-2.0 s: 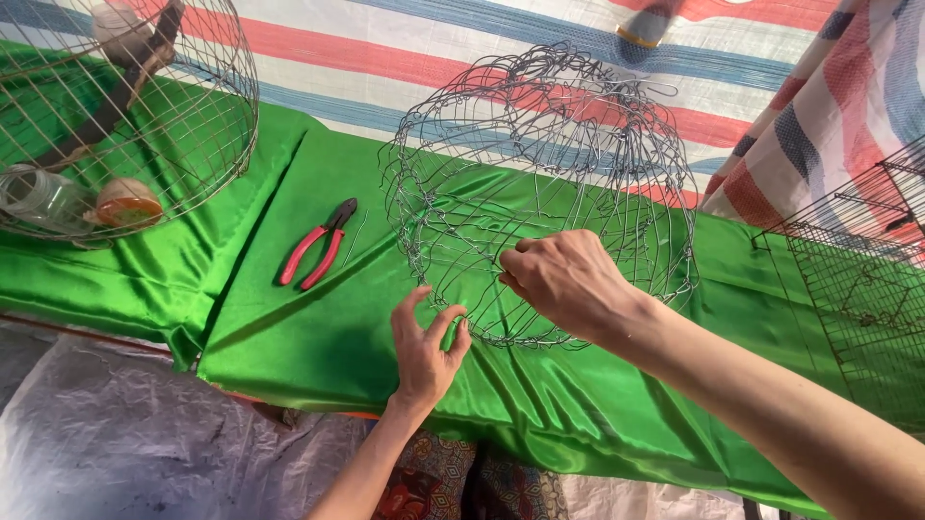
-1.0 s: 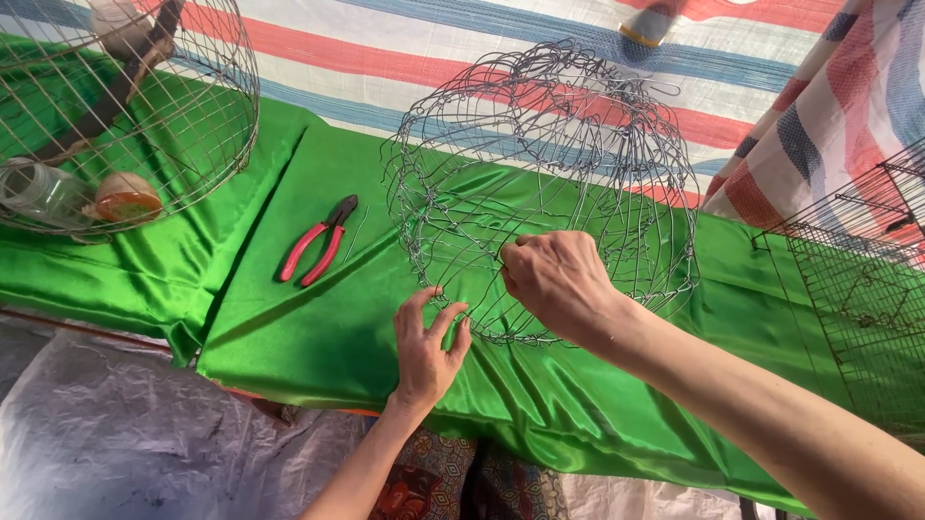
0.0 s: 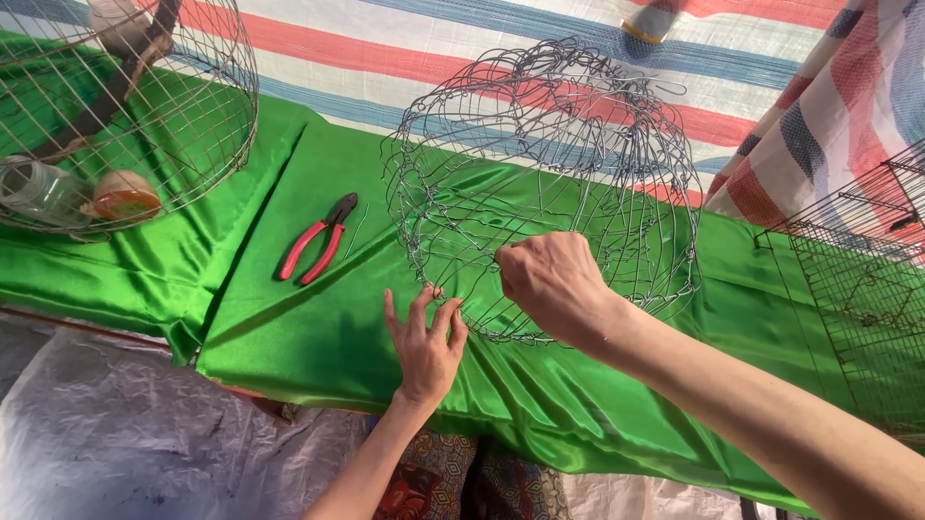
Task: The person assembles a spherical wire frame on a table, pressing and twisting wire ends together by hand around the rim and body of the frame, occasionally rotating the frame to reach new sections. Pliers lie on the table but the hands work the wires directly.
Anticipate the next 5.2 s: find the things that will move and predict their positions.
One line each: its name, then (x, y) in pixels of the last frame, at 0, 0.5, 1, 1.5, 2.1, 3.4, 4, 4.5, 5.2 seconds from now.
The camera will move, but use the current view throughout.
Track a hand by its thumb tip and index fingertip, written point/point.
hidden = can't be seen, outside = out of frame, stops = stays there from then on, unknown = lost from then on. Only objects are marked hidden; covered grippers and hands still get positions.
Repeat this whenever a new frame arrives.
right hand: (518, 270)/(528, 286) (507, 263)/(531, 287) (493, 268)/(522, 285) (495, 267)/(523, 286) (496, 266)/(519, 286) (506, 266)/(517, 289) (502, 260)/(518, 289) (501, 265)/(512, 290) (536, 315)/(551, 323)

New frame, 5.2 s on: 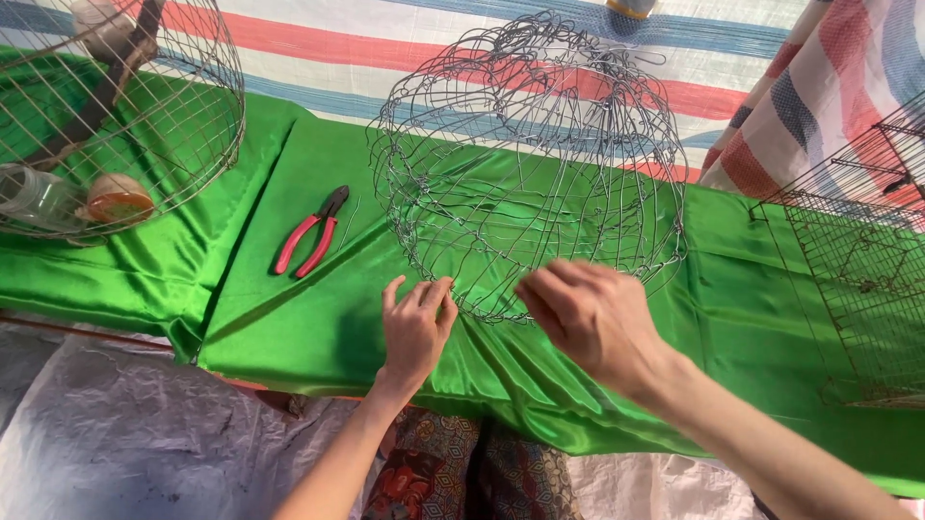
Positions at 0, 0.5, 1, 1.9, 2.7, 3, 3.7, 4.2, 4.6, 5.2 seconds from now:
right hand: (520, 292)/(535, 299) (481, 355)/(478, 334) (533, 354)/(526, 339) (560, 357)/(555, 338) (459, 357)/(472, 297) (460, 350)/(470, 298) (466, 343)/(466, 297) stops

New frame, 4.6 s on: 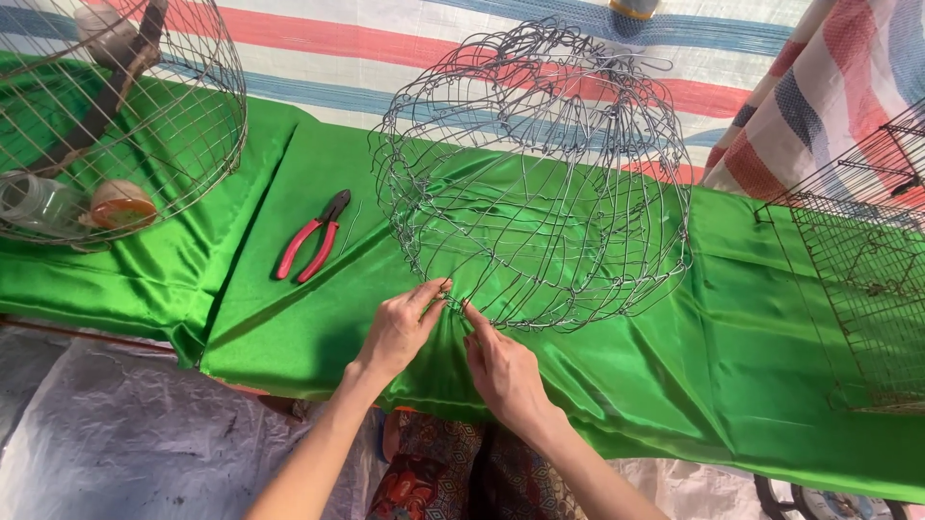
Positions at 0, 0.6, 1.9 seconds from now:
left hand: (441, 307)/(445, 279) (440, 305)/(448, 283) (418, 309)/(423, 286)
right hand: (473, 346)/(470, 305) (474, 346)/(469, 307) (513, 401)/(500, 377)

